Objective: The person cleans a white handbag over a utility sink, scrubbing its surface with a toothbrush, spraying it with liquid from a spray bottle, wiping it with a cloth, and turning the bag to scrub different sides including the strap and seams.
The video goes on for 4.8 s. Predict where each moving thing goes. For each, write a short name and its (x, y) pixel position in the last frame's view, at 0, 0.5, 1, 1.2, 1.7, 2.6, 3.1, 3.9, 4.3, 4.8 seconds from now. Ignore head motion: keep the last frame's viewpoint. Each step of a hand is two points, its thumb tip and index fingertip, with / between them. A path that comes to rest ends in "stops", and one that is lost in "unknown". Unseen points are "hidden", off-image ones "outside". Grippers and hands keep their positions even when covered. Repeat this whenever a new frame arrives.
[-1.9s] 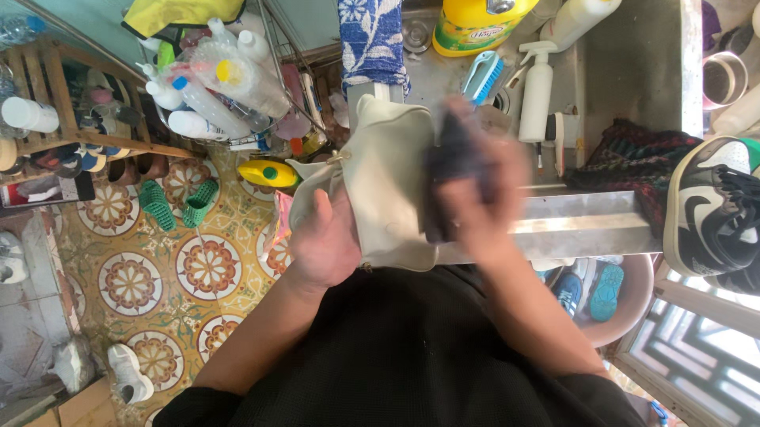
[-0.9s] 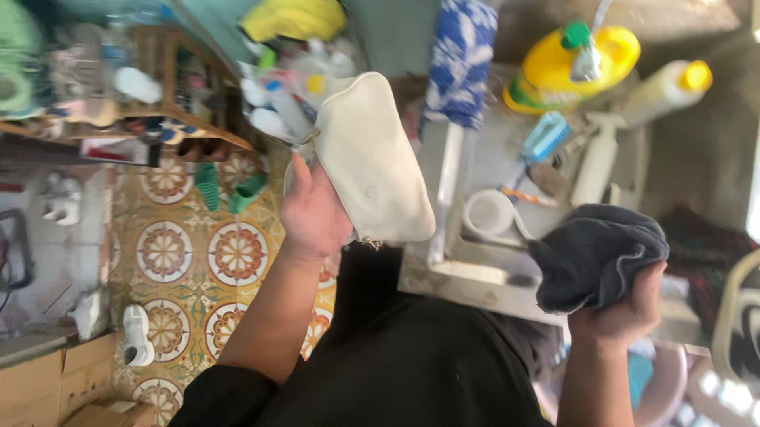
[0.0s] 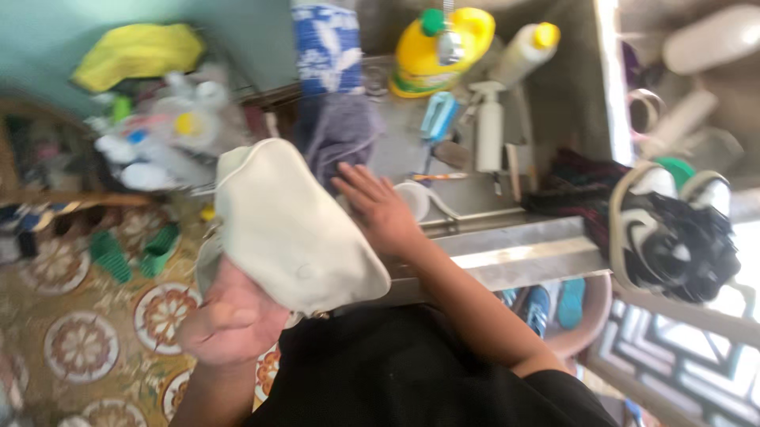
white handbag: (294, 228) (357, 212) (365, 213) (367, 214) (372, 222) (435, 238) (444, 239) (440, 238) (431, 237) (425, 237)
orange toothbrush: (439, 177) (439, 177) (434, 150) (423, 192) (434, 208) (460, 249) (451, 266) (449, 267) (472, 237) (467, 238)
left hand: (237, 320)/(271, 210) (317, 232)/(343, 184) (351, 251)/(356, 200) (360, 269)/(363, 202) (358, 302)/(373, 213) (422, 325)/(442, 233) (426, 329)/(446, 232) (424, 329)/(446, 238) (411, 319)/(432, 226) (402, 321)/(428, 225)
right hand: (349, 219)/(338, 180) (437, 166)/(438, 157) (437, 167)/(443, 164) (435, 195)/(435, 190) (421, 212)/(423, 209) (472, 262)/(473, 259) (471, 265)/(473, 268) (478, 268)/(474, 269) (477, 259)/(475, 258) (470, 259)/(467, 258)

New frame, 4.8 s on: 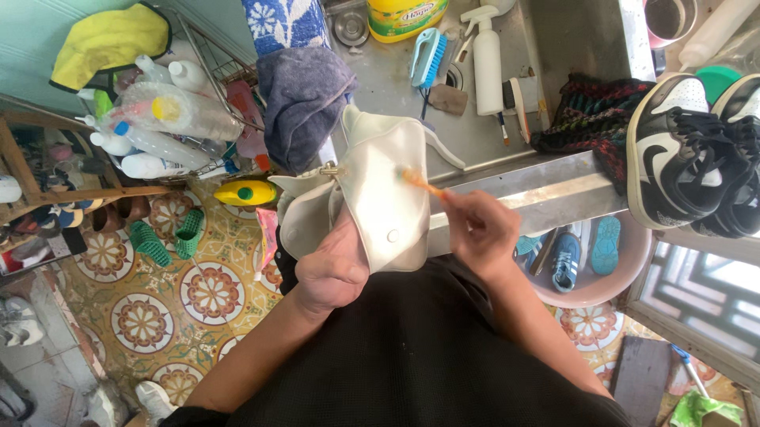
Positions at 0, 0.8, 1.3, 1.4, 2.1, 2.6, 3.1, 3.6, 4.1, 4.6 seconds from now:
white handbag: (378, 192) (370, 192) (367, 194) (361, 191) (285, 203) (253, 206) (280, 195) (283, 215) (282, 202) (294, 180)
gray-purple cloth: (304, 102) (304, 102) (304, 102) (304, 102) (304, 102) (292, 91) (354, 160) (248, 119) (273, 44) (293, 62)
orange toothbrush: (427, 187) (417, 194) (431, 190) (453, 172) (427, 97) (344, 79) (327, 155) (256, 25) (250, 14) (428, 116)
left hand: (353, 283)/(386, 179) (340, 279)/(372, 173) (335, 284)/(369, 184) (330, 279)/(363, 180) (245, 299)/(275, 176) (147, 236)/(251, 165) (229, 209)/(304, 169) (182, 245)/(282, 171) (223, 228)/(279, 184) (250, 207)/(264, 157)
right hand: (441, 211)/(435, 210) (442, 205)/(431, 205) (451, 193)/(449, 192) (457, 190)/(455, 192) (419, 131)/(428, 130) (308, 90)/(321, 93) (289, 216)/(315, 198) (228, 78)/(253, 70) (251, 64)/(248, 35) (427, 97)/(438, 93)

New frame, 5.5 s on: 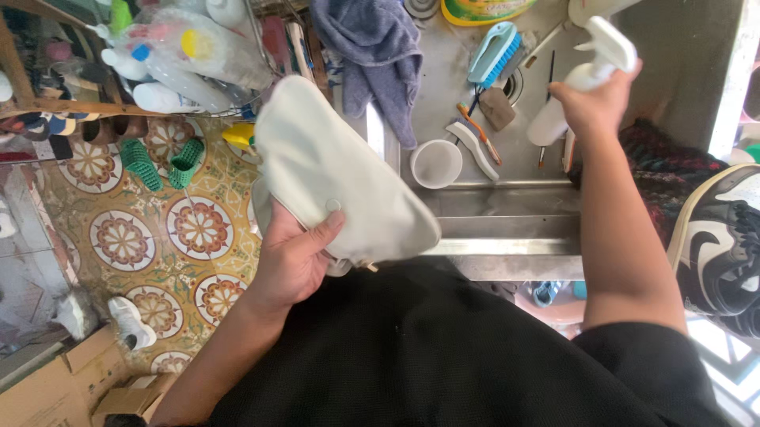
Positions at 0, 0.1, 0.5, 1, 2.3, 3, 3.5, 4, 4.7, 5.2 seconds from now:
white handbag: (338, 180) (322, 178) (306, 205) (328, 204) (358, 192) (370, 186) (384, 189) (392, 196) stops
orange toothbrush: (479, 132) (479, 132) (479, 132) (479, 132) (479, 132) (478, 112) (473, 234) (482, 227) (440, 238) (466, 230)
white spray bottle: (578, 83) (610, 94) (593, 258) (514, 276) (565, 95) (545, 90) stops
left hand: (334, 216)/(315, 157) (321, 229)/(293, 162) (317, 270)/(274, 193) (353, 266)/(312, 198) (360, 204)/(368, 181) (361, 196)/(400, 186) (371, 193)/(415, 184) (379, 199)/(422, 186) stops
right hand: (551, 81)/(611, 47) (574, 91)/(622, 65) (574, 256)/(615, 223) (475, 299)/(486, 264) (565, 70)/(611, 56) (483, 136)/(485, 118) (492, 242)/(498, 241) (474, 243)/(476, 245) (475, 249)/(467, 246) (481, 246)/(479, 244)

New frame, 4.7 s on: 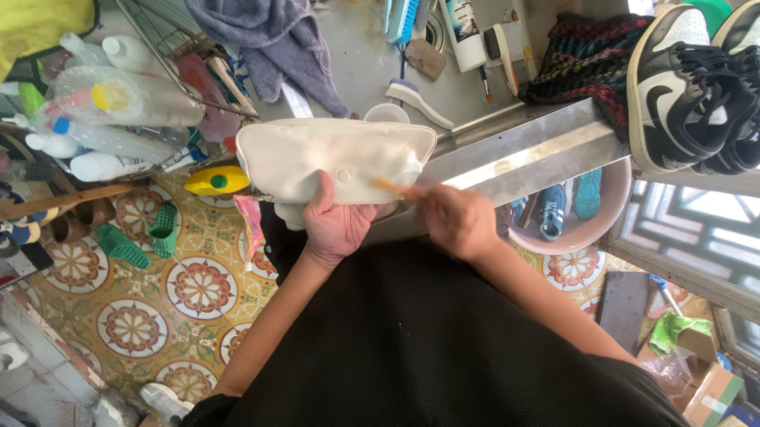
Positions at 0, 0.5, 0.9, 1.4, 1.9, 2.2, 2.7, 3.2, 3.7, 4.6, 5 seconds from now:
orange toothbrush: (398, 189) (418, 169) (401, 174) (391, 174) (407, 145) (401, 170) (437, 156) (435, 159) (411, 178) (415, 145) (394, 134)
right hand: (437, 188)/(428, 186) (440, 181)/(436, 179) (433, 175)/(428, 175) (429, 178)/(419, 168) (427, 163)/(425, 159) (434, 176)/(427, 172) (447, 176)/(447, 175) (449, 177)/(450, 169) (438, 182)/(433, 186) (430, 159)/(417, 153) (421, 157)/(413, 154)

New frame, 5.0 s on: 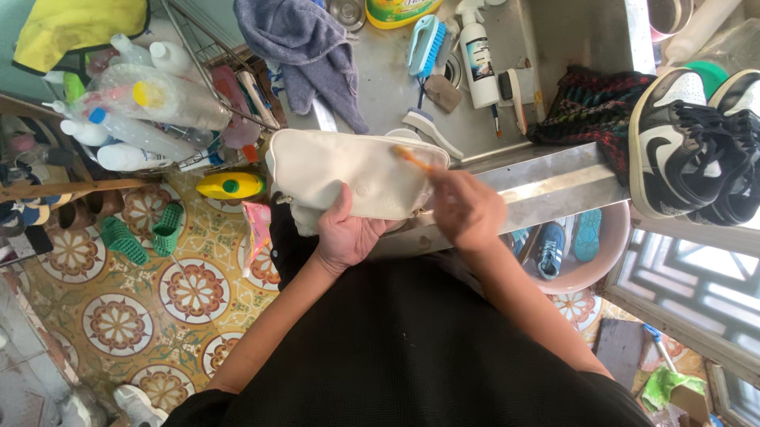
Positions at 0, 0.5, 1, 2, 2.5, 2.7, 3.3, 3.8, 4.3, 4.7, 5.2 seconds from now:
white handbag: (354, 174) (352, 172) (354, 166) (347, 178) (338, 180) (335, 182) (338, 186) (340, 188) (390, 210) (390, 192) (391, 175)
orange toothbrush: (416, 161) (363, 154) (356, 174) (450, 192) (444, 183) (420, 209) (436, 178) (424, 211) (476, 169) (492, 185) (489, 161)
left hand: (342, 182)/(384, 168) (346, 182)/(386, 170) (349, 181)/(388, 170) (313, 180)/(357, 163) (292, 184)/(334, 165) (289, 186)/(329, 167) (288, 189)/(330, 169) (282, 192)/(326, 168) (349, 191)/(383, 178) (324, 165)/(372, 163) (390, 274)/(369, 196)
right hand: (437, 185)/(430, 181) (386, 172)/(380, 170) (392, 179)/(386, 180) (466, 203)/(463, 202) (459, 193)/(456, 202) (442, 204)/(443, 202) (451, 190)/(450, 188) (459, 212)/(460, 210) (469, 204)/(442, 210) (430, 213)/(452, 209) (458, 164)/(425, 156)

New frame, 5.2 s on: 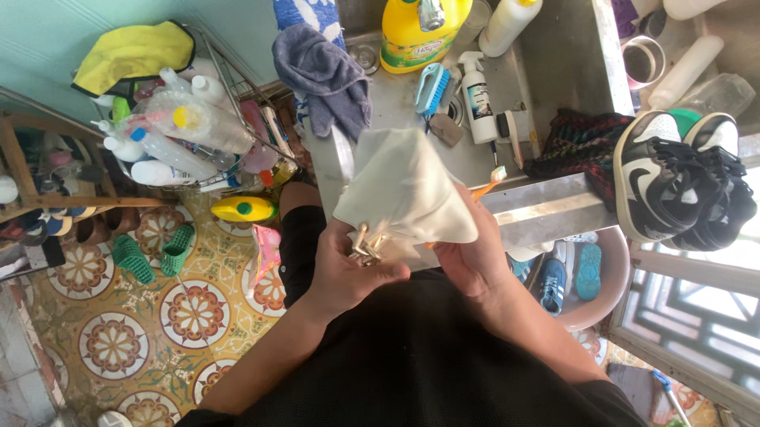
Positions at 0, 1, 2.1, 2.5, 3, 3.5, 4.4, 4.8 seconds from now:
white handbag: (401, 192) (418, 184) (408, 197) (416, 204) (415, 206) (419, 216) stops
orange toothbrush: (487, 185) (461, 218) (470, 213) (461, 227) (458, 226) (500, 175) (492, 201) (468, 235)
left hand: (398, 277)/(381, 209) (433, 240)/(417, 222) (412, 249)/(398, 242) (409, 257)/(402, 237) (403, 261)/(397, 240) (404, 266)/(403, 241) (411, 268)/(405, 251) (413, 272)/(407, 254)
right hand: (460, 186)/(431, 179) (488, 229)/(501, 228) (498, 221)/(497, 228) (508, 218)/(499, 210) (505, 210)/(499, 202) (514, 189)/(510, 183) (521, 202)/(516, 201) (522, 214)/(513, 212)

